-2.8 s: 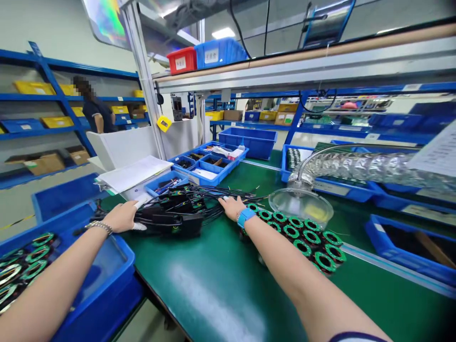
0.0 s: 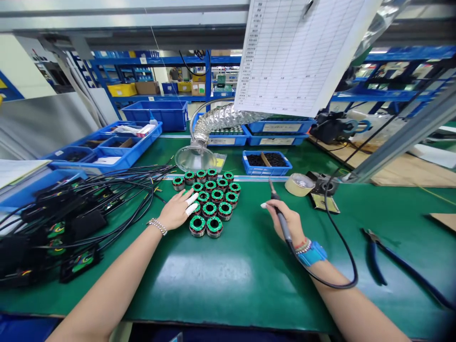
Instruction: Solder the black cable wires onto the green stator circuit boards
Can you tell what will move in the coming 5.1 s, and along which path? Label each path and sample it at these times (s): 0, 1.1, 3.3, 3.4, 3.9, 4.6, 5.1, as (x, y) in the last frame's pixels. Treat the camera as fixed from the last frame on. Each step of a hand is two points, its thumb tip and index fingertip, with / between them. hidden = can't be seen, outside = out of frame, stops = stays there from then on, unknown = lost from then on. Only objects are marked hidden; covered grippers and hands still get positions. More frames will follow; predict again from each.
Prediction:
soldering iron: (281, 219) (250, 253) hidden (244, 244) (247, 246) (248, 254) (238, 254)
stator with green circuit board: (197, 226) (203, 257) (218, 303) stops
stator with green circuit board: (214, 226) (230, 252) (220, 270) (220, 270) (220, 270) (220, 270) (218, 259)
black cable with control box: hidden hidden (129, 229) (126, 224) (80, 209) (112, 279) (115, 269)
left hand: (197, 206)/(198, 195) (202, 270)/(203, 244) (111, 240)/(116, 236) (109, 231)/(115, 226) (87, 219)/(93, 209) (196, 256)/(197, 248) (204, 247)/(208, 248)
right hand: (268, 207)/(266, 207) (234, 259)/(233, 237) unknown

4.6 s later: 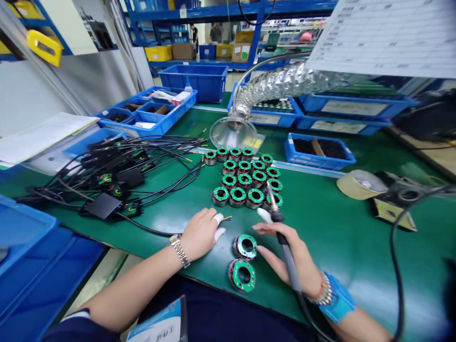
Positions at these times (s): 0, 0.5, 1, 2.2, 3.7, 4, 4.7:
soldering iron: (284, 242) (270, 240) (276, 240) (271, 230) (314, 246) (326, 248) (347, 273)
stator with green circuit board: (237, 196) (237, 196) (237, 196) (244, 226) stops
black cable with control box: (146, 228) (151, 222) (149, 219) (153, 215) (149, 133) (183, 190) (179, 191)
left hand: (220, 229)/(221, 222) (233, 223)/(236, 225) (232, 215)/(233, 217) (235, 214)/(235, 216) (196, 108)/(190, 112) (250, 201)/(247, 203) (248, 223)/(244, 225)
right hand: (261, 246)/(262, 227) (252, 249)/(251, 229) (255, 246)/(257, 224) (252, 234)/(253, 215) (298, 244)/(296, 240) (304, 241)/(302, 232) (303, 250)/(292, 244)

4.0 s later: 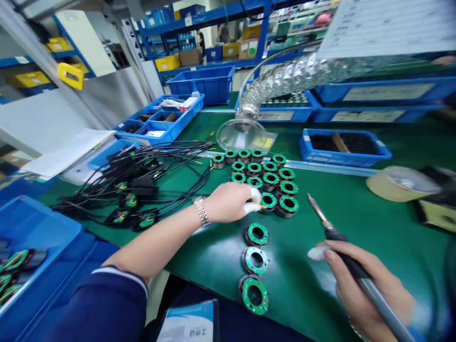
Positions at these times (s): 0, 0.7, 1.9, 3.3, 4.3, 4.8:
soldering iron: (351, 261) (377, 294) (364, 295) (284, 245) (379, 281) (375, 278)
left hand: (257, 206)/(254, 208) (258, 229)/(255, 231) (258, 227)/(256, 230) (252, 226)/(262, 233) (259, 232)/(261, 233) (258, 232)/(260, 234)
right hand: (323, 252)/(320, 241) (321, 262)/(307, 256) (315, 265)/(301, 258) (260, 240)/(265, 219) (319, 258)/(308, 250) (318, 259)/(306, 251)

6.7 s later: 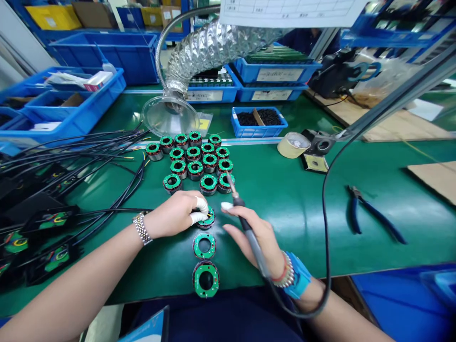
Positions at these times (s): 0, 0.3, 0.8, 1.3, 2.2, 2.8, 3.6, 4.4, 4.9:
soldering iron: (248, 231) (225, 224) (268, 244) (291, 253) (291, 262) (299, 262) (285, 177) (276, 196) (269, 212)
stator with green circuit board: (206, 219) (208, 219) (207, 220) (207, 220) (207, 220) (207, 220) (206, 217) (205, 201) (205, 201)
black cable with control box: (114, 210) (118, 213) (115, 209) (121, 209) (121, 210) (120, 210) (113, 215) (102, 247) (102, 247)
black cable with control box: hidden hidden hidden hidden hidden hidden hidden (88, 240) (116, 272)
left hand: (205, 216)/(205, 220) (205, 217)/(205, 223) (207, 218)/(206, 221) (207, 219)/(205, 223) (208, 219)/(204, 223) (208, 219)/(204, 224) (208, 226)/(207, 218) (101, 237)/(94, 229) (80, 279)/(99, 276)
right hand: (227, 228)/(225, 213) (205, 227)/(204, 204) (240, 228)/(233, 219) (253, 240)/(241, 234) (257, 245)/(244, 239) (266, 244)/(253, 238) (267, 165)/(266, 159) unknown

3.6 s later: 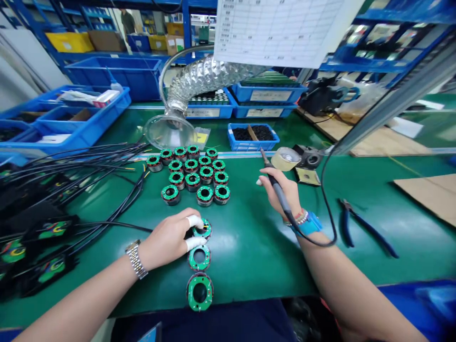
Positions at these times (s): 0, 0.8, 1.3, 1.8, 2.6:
soldering iron: (279, 191) (270, 209) (262, 225) (220, 260) (236, 242)
stator with green circuit board: (199, 257) (199, 257) (199, 257) (202, 258) (217, 236)
stator with green circuit board: (203, 229) (202, 213) stops
black cable with control box: (118, 224) (104, 255) stops
black cable with control box: hidden (86, 250) (111, 285) (116, 282) (113, 281)
left hand: (204, 238)/(203, 230) (100, 247)/(93, 239) (75, 291)/(94, 288) (132, 271)/(146, 259) (143, 268)/(150, 259)

